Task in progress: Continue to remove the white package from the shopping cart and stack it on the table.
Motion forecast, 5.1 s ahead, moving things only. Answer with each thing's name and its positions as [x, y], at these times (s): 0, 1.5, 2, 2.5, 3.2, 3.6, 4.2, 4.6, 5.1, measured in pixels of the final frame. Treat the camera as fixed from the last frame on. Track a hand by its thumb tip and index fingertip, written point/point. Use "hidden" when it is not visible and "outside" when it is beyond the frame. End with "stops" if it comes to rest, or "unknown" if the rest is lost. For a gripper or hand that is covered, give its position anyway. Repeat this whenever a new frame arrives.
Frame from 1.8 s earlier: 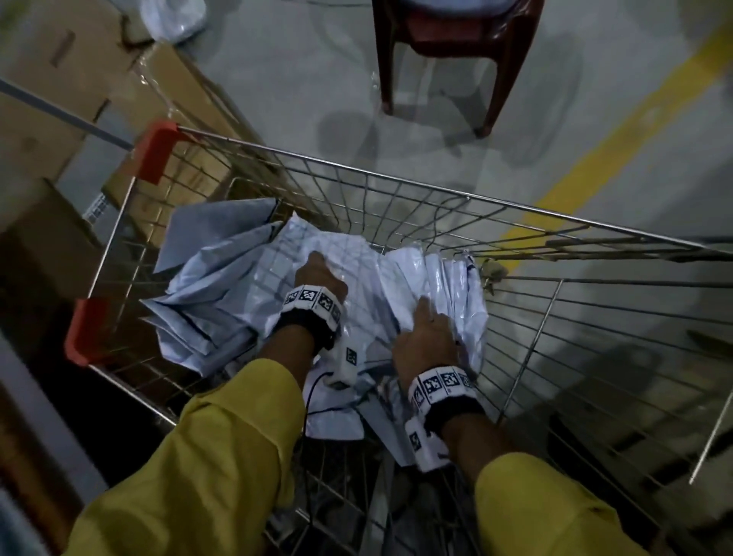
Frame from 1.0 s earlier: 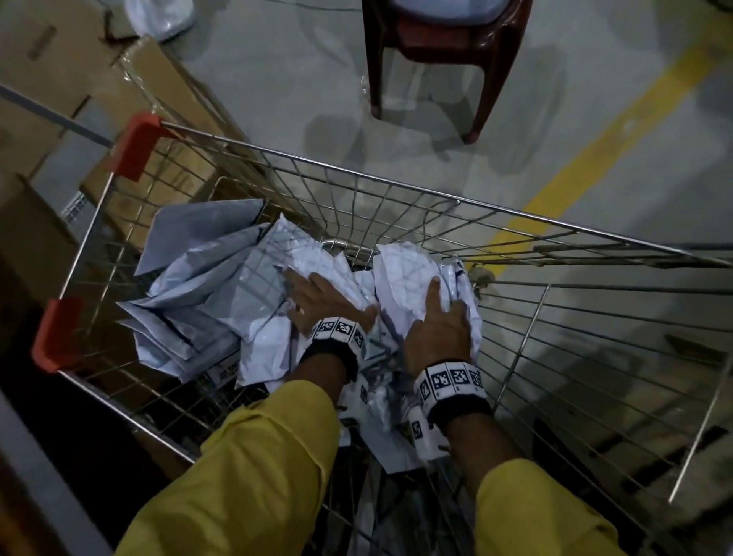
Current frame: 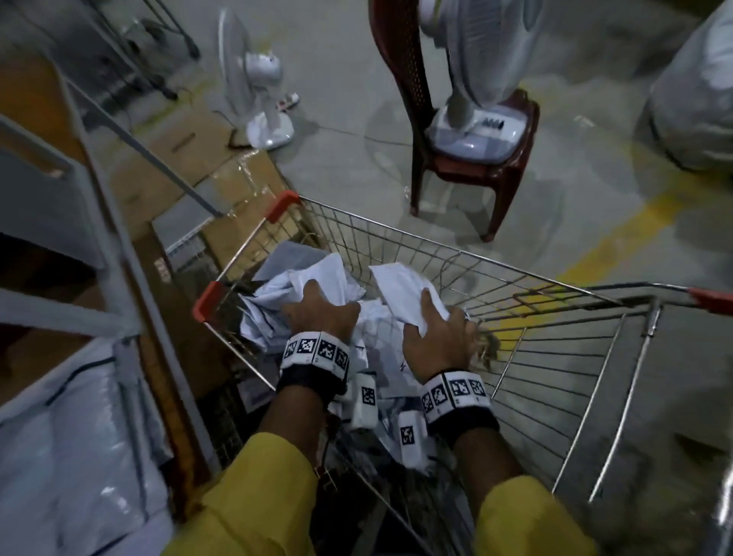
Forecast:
white plastic package: [324, 292] outside outside outside outside stops
white plastic package: [409, 300] [69, 490] [163, 501] [170, 504] outside stops
left hand: [353, 304]/[317, 288] outside outside outside outside outside/[106, 500] [371, 313]/[352, 299] [355, 322]/[351, 322] [360, 319]/[355, 313]
right hand: [410, 323]/[429, 287] outside outside outside outside outside/[433, 510] [422, 346]/[442, 328] [383, 358]/[408, 337] [412, 359]/[420, 331]

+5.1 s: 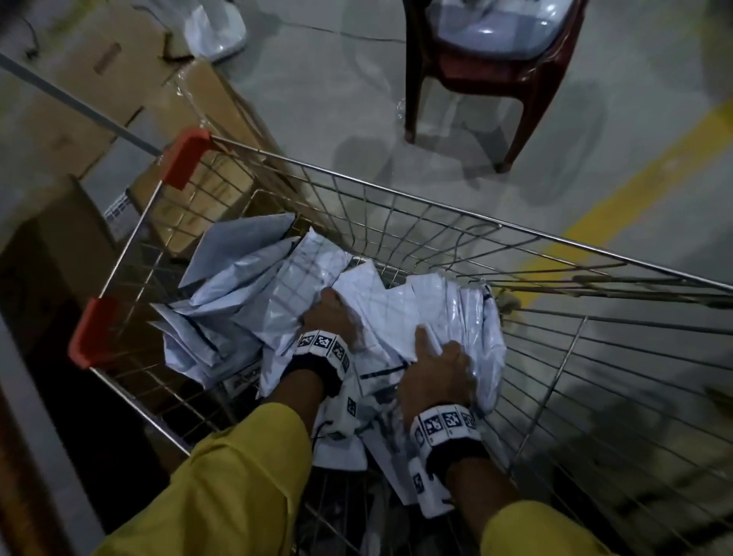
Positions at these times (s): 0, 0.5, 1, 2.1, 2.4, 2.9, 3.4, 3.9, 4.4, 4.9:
white plastic package: [361, 300] [367, 302] [363, 319] [349, 415] [303, 474] outside hidden hidden hidden outside
white plastic package: [426, 315] [451, 320] [445, 348] [490, 486] [503, 539] outside outside hidden outside outside
left hand: [342, 309]/[335, 299] [399, 323]/[351, 285] [371, 339]/[341, 308] [373, 441]/[342, 395] [323, 551]/[259, 477] outside unknown
right hand: [415, 366]/[425, 324] [434, 359]/[490, 327] [428, 413]/[465, 380] outside/[524, 506] outside outside unknown

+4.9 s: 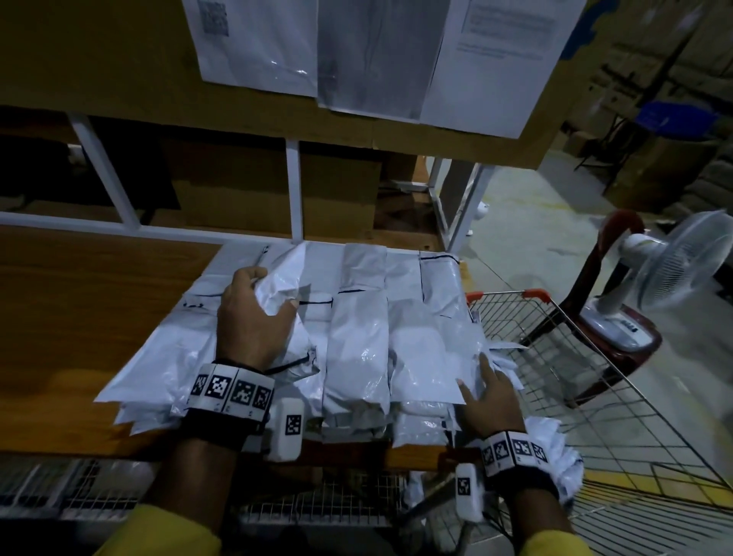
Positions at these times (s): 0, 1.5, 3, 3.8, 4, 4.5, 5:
white plastic package: [282, 292] [250, 340] [221, 326] stops
white plastic package: hidden hidden hidden [518, 343] [506, 343] stops
left hand: [294, 298]/[264, 274] [269, 346]/[246, 317] [632, 335]/[617, 316] [520, 366]/[508, 361] [509, 376]/[499, 371] [510, 391]/[507, 352] [511, 386]/[498, 350]
right hand: [454, 380]/[479, 357] [433, 349]/[444, 337] [650, 411]/[657, 406] [535, 446]/[542, 443] [535, 451]/[541, 449] [559, 451]/[565, 440] [554, 455]/[559, 446]

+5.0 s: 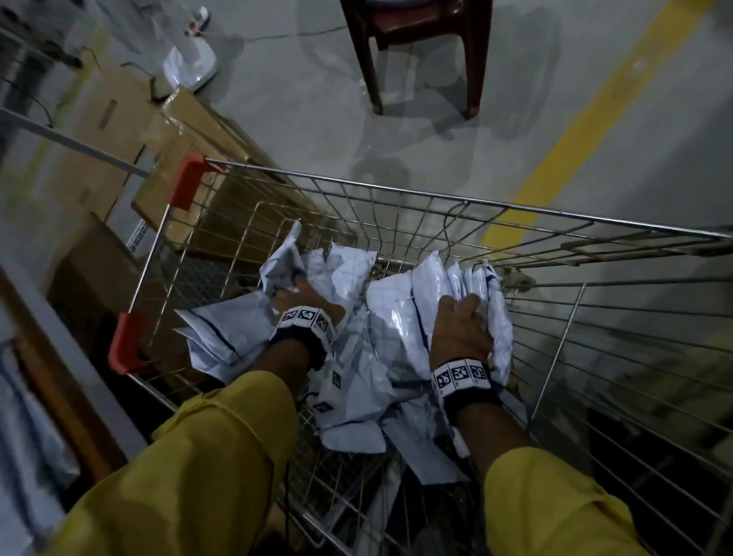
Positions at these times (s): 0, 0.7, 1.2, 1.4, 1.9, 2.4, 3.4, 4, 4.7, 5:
white plastic package: [283, 266] [282, 284] [206, 428] hidden hidden hidden outside outside outside outside
white plastic package: [431, 292] [435, 287] [444, 329] [442, 394] hidden hidden outside outside outside outside
left hand: [340, 303]/[288, 270] [373, 302]/[339, 284] [314, 523]/[227, 345] unknown
right hand: [449, 334]/[449, 311] [433, 341]/[446, 303] [428, 455]/[471, 351] outside/[503, 506] unknown

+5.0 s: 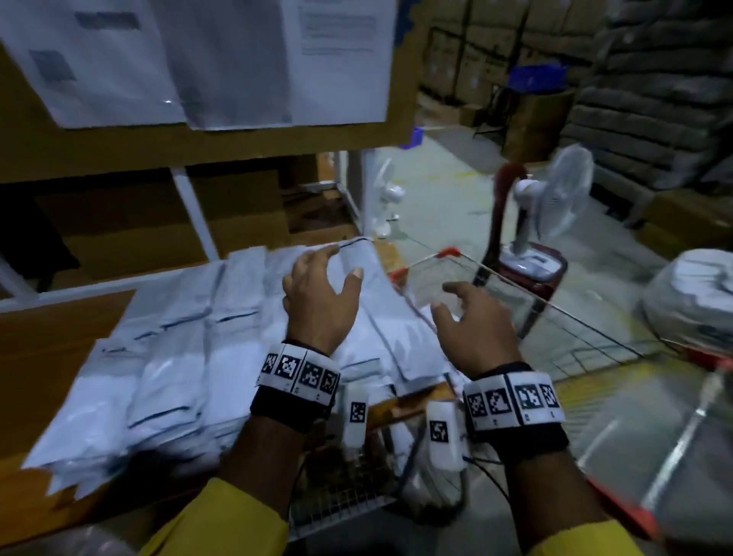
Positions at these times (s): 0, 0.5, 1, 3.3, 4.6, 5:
white plastic package: hidden hidden hidden [442, 317] [471, 261] [430, 262]
white plastic package: hidden hidden hidden [504, 368] [542, 295] [517, 265]
left hand: [362, 266]/[342, 250] [535, 289]/[520, 269] [518, 271]/[502, 265] [462, 328]/[433, 314] [502, 269]/[458, 265] [451, 271]/[411, 252]
right hand: [439, 301]/[446, 290] [611, 352]/[614, 341] [565, 321]/[569, 319] [487, 386]/[515, 367] [523, 316]/[551, 297] [501, 291]/[513, 262]

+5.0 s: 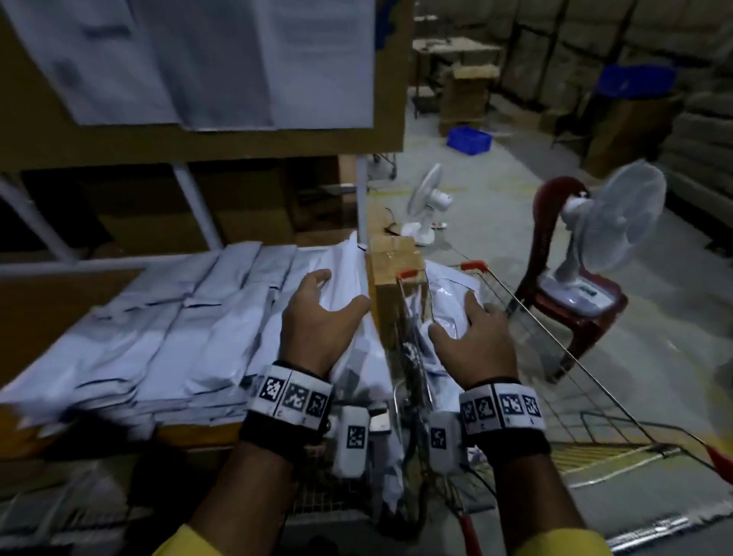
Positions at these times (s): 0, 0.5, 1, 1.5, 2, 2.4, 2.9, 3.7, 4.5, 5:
white plastic package: [344, 281] [184, 278] [206, 281] [220, 288] [238, 296] [238, 302] [229, 301] [129, 232] [143, 261] [144, 267]
white plastic package: [451, 298] [391, 300] [381, 331] [362, 332] [361, 328] [356, 331] [358, 329] [351, 345] stops
left hand: [360, 293]/[329, 267] [206, 294]/[182, 268] [226, 295]/[200, 274] [239, 299]/[214, 282] [254, 312]/[236, 286] [251, 320]/[233, 294] [247, 316]/[227, 294] [151, 245]/[114, 226] [161, 264]/[138, 254] [157, 267]/[138, 261]
right hand: [433, 324]/[463, 293] [325, 326]/[378, 308] [326, 350]/[374, 323] [327, 344]/[353, 314] [326, 339]/[352, 312] [316, 343]/[339, 316] [316, 335]/[358, 302] [329, 301]/[350, 300] [193, 242]/[225, 243] [201, 253]/[228, 253]

